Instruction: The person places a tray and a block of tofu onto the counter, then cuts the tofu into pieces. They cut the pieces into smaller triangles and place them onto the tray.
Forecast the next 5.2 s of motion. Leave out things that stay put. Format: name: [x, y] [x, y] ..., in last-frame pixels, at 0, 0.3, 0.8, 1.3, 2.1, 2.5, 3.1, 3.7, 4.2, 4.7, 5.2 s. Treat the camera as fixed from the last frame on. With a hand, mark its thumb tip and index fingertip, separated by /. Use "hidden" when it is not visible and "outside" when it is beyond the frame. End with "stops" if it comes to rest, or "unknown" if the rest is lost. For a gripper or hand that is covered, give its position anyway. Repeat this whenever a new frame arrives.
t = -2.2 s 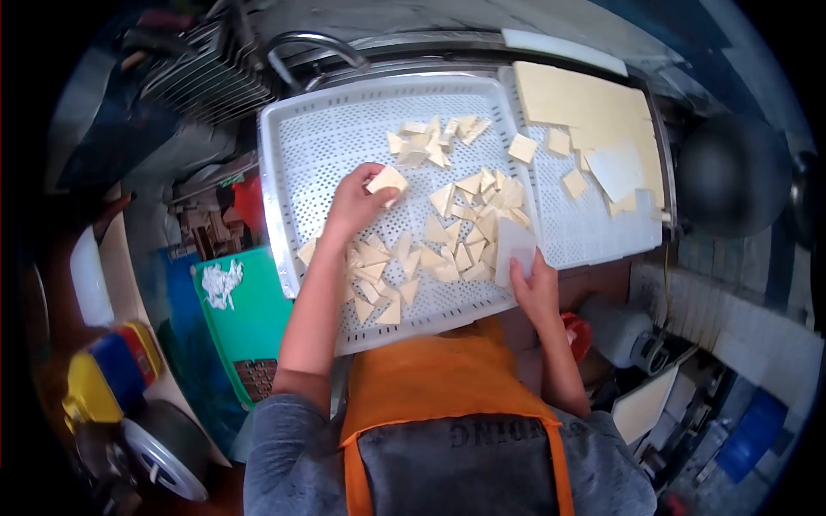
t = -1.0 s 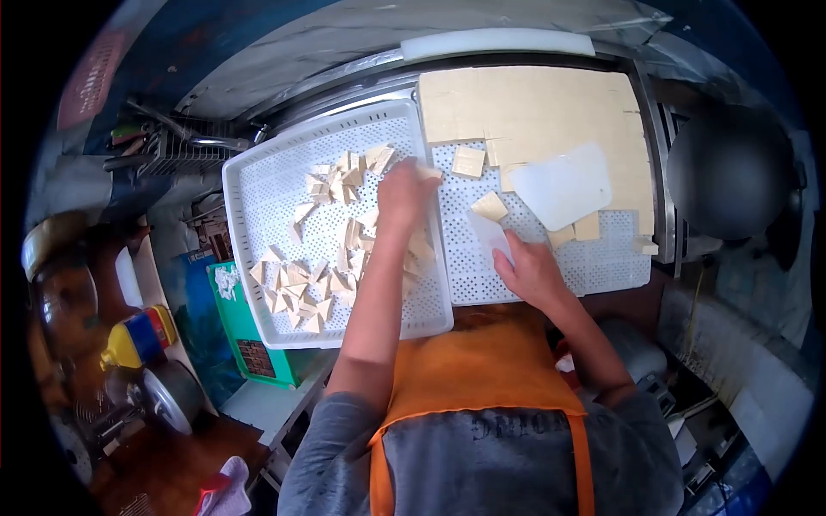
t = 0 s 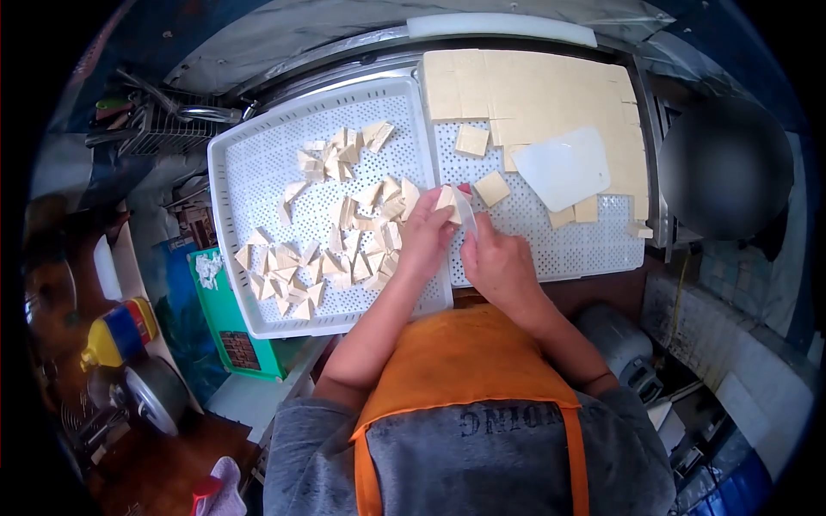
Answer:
small translucent plastic scraper: [465, 212] [453, 213] [393, 194] [459, 202] [460, 187] [452, 192] [535, 191] [521, 217] [487, 210] [443, 234] [580, 237]
tofu square: [450, 204] [445, 201] [386, 182] hidden hidden hidden hidden hidden hidden hidden hidden
tofu square: [471, 139] [471, 139] [471, 139] [471, 139] [447, 176] [450, 178] hidden hidden hidden hidden hidden
tofu square: [492, 188] [492, 188] [492, 188] [492, 188] [492, 188] [492, 188] [492, 188] [485, 197] [479, 202] [403, 219] hidden
left hand: [448, 208]/[453, 190] [442, 204]/[447, 183] [385, 187]/[393, 166] [428, 147]/[424, 123] [449, 179]/[455, 157] [447, 188]/[456, 165] [412, 165]/[407, 151] [489, 200]/[490, 185] [477, 205]/[485, 187] [410, 222]/[413, 199] [484, 200]/[481, 205]
right hand: [468, 237]/[475, 223] [459, 240]/[465, 225] [391, 210]/[399, 193] [460, 220]/[468, 201] [465, 211]/[471, 202] [455, 214]/[461, 194] [534, 202]/[536, 193] [519, 230]/[528, 220] [490, 236]/[499, 227] [453, 250]/[455, 225] [576, 244]/[580, 236]

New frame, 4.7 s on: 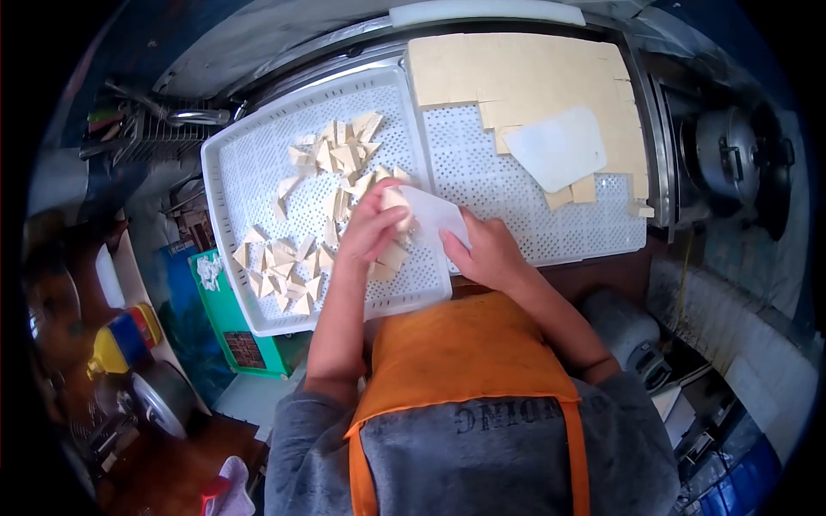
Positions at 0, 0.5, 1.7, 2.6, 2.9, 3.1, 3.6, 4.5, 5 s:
small translucent plastic scraper: [435, 219] [578, 218] [546, 209] [494, 197] [520, 191] [547, 156] [524, 188] [480, 146] [598, 199]
tofu square: [558, 197] [558, 197] [511, 202] [491, 194] [449, 191] [367, 186] [300, 189] stops
tofu square: [502, 141] [502, 141] [502, 141] [502, 141] [502, 141] [502, 141] [502, 141] [475, 150] [488, 155]
left hand: [402, 210]/[404, 186] [477, 184]/[474, 189] [516, 204]/[518, 189] [489, 204]/[495, 187] [456, 194]/[454, 177] [379, 190]/[368, 174] [301, 205]/[284, 183] [469, 158]/[465, 141] [491, 165]/[491, 140]
right hand: [445, 235]/[447, 209] [574, 224]/[579, 216] [544, 233]/[553, 229] [490, 227]/[498, 214] [517, 208]/[524, 191] [547, 172]/[556, 167] [529, 200]/[534, 188] [486, 163]/[490, 152] [593, 209]/[604, 202]

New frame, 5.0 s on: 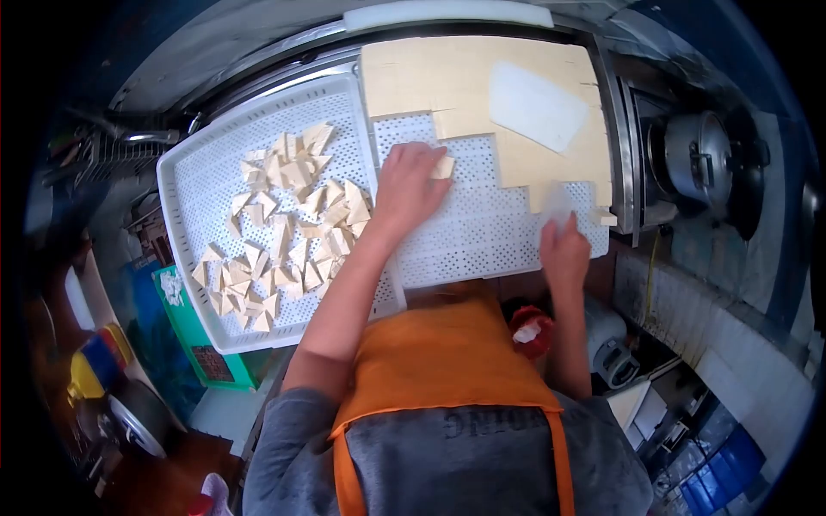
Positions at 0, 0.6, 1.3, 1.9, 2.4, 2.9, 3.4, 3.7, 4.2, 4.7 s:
small translucent plastic scraper: [556, 210] [557, 218] [534, 226] [530, 230] [605, 229] [576, 237] [547, 238] [533, 233] [522, 227] [543, 219]
tofu square: [541, 199] [522, 208] [523, 222] [523, 228] [499, 218] [470, 207] hidden hidden hidden hidden
tofu square: [604, 217] [604, 217] [604, 217] [604, 217] [592, 216] [525, 233] [525, 233] [521, 230] [519, 225] [532, 221]
left hand: [442, 180]/[442, 153] [508, 226]/[518, 202] [506, 237]/[520, 214] [502, 230]/[517, 210] [505, 247]/[521, 232] [464, 206]/[461, 201] [503, 235]/[507, 223] [511, 235]/[510, 222] [509, 233]/[508, 221] [526, 228]/[528, 215]
right hand: [551, 221]/[563, 213] [545, 239]/[555, 230] [532, 245]/[539, 242] [532, 244]/[536, 238] [601, 249]/[606, 244] [572, 254]/[577, 245] [545, 254]/[550, 250] [528, 252]/[534, 250] [515, 243]/[523, 237] [536, 236]/[542, 231]

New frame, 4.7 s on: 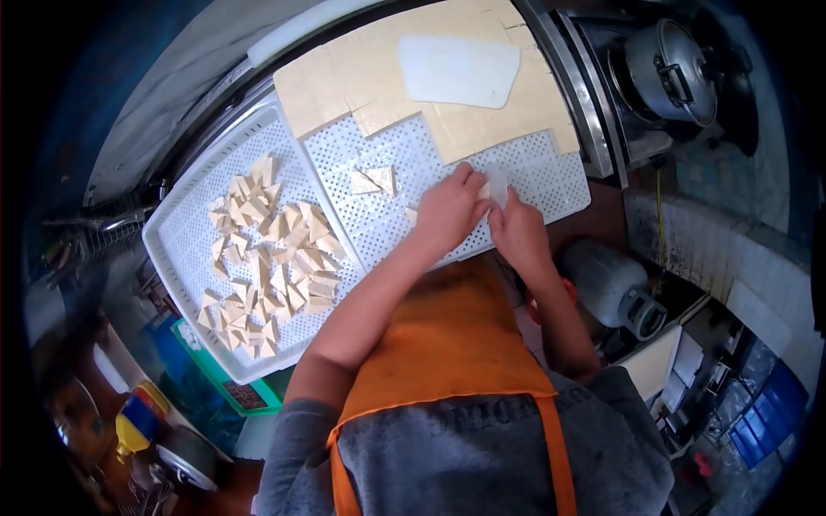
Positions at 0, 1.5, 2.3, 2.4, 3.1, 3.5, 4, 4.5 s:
small translucent plastic scraper: [497, 186] [565, 166] [504, 198] [504, 197] [515, 191] [546, 192] [449, 187] [319, 250]
tofu square: [484, 191] hidden hidden hidden hidden [447, 202] hidden hidden
tofu square: [565, 139] [526, 158] [492, 195] [492, 195] [482, 197] [497, 199] [425, 196] hidden
left hand: [480, 200]/[479, 186] [511, 172]/[521, 147] [487, 203]/[486, 188] [487, 204]/[486, 189] [476, 201]/[479, 186] [409, 198]/[396, 166] [415, 215]/[399, 185] [230, 309]/[213, 304]
right hand: [493, 206]/[501, 198] [561, 188]/[570, 180] [513, 217]/[519, 213] [511, 216]/[517, 213] [521, 198]/[527, 186] [551, 197]/[552, 189] [419, 213]/[418, 193] [305, 254]/[296, 235]

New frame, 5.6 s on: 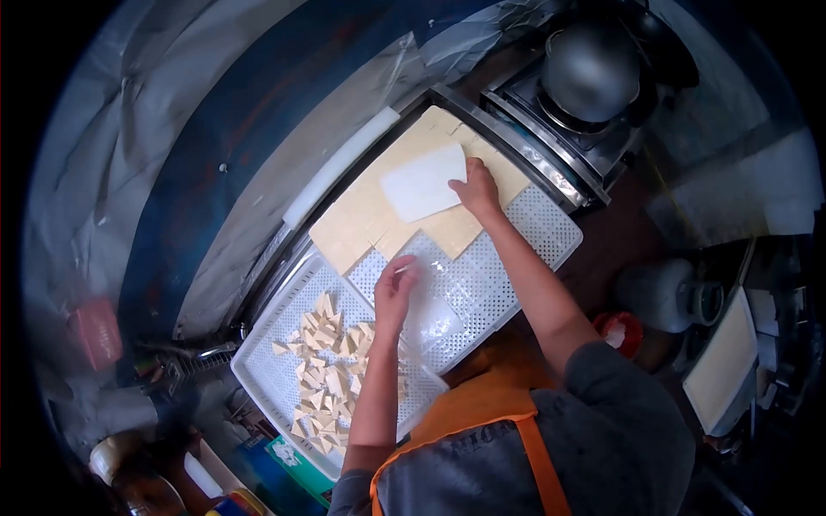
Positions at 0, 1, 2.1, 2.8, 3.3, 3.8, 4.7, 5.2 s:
white plastic cutting board: [425, 182] [516, 241] [295, 348] [404, 264] [408, 223] [410, 249] [348, 322] [524, 229]
large scored tofu slab: [416, 193] [418, 191] [379, 201] [379, 201] [391, 193] [400, 207] [392, 173] [392, 173]
left hand: [410, 270]/[406, 256] [486, 217]/[483, 187] [304, 356]/[291, 345] [281, 389]/[271, 383] [294, 385]/[278, 379] [306, 420]/[300, 414] [312, 436]/[313, 430] [328, 290]/[329, 284]
right hand: [448, 179]/[465, 162] [518, 259]/[514, 261] [315, 368]/[312, 356] [415, 285]/[413, 276] [399, 235]/[400, 225] [419, 273]/[412, 263] [369, 340]/[370, 337] [535, 242]/[533, 238]

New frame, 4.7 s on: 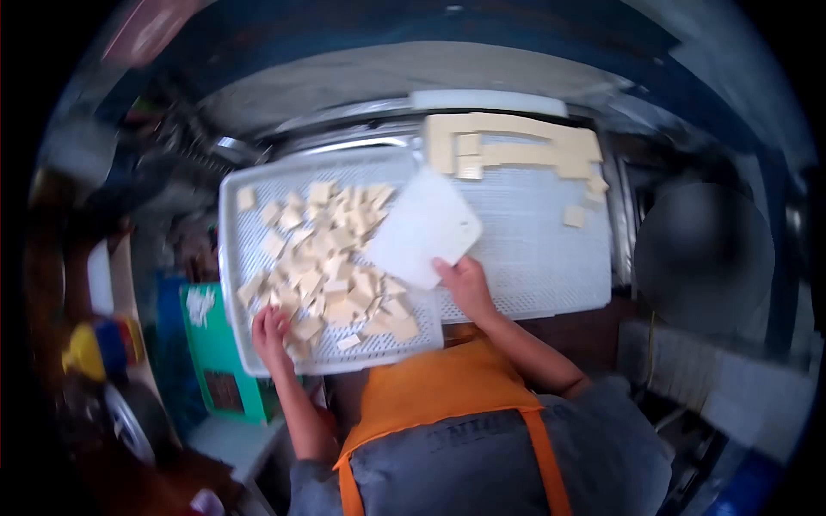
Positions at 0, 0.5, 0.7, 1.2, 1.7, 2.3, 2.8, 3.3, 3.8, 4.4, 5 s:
white plastic cutting board: [425, 228] [586, 269] [584, 251] [579, 184] [591, 207] [333, 224] [357, 193] [597, 178] [543, 158] [431, 192] [513, 148]
large scored tofu slab: [516, 144] [516, 144] [516, 144] [521, 151] [490, 142] [490, 142] [490, 142] [490, 142] [488, 146] [416, 188] [339, 238]
left hand: [267, 312]/[269, 306] [427, 186]/[429, 181] [542, 154]/[541, 148] [597, 154]/[597, 135] [606, 187]/[601, 156] [295, 201]/[296, 197] [243, 255]/[233, 245] [399, 154]/[397, 137] [452, 135]/[438, 116] [367, 200]/[348, 193] [234, 330]/[242, 323]
right hand: [437, 260]/[433, 257] [590, 285]/[586, 280] [587, 266]/[583, 263] [581, 194]/[578, 188] [595, 223]/[594, 211] [355, 228]/[354, 217] [393, 206]/[391, 190] [612, 179]/[617, 175] [558, 156]/[555, 147] [454, 200]/[440, 173] [535, 174]/[527, 156]

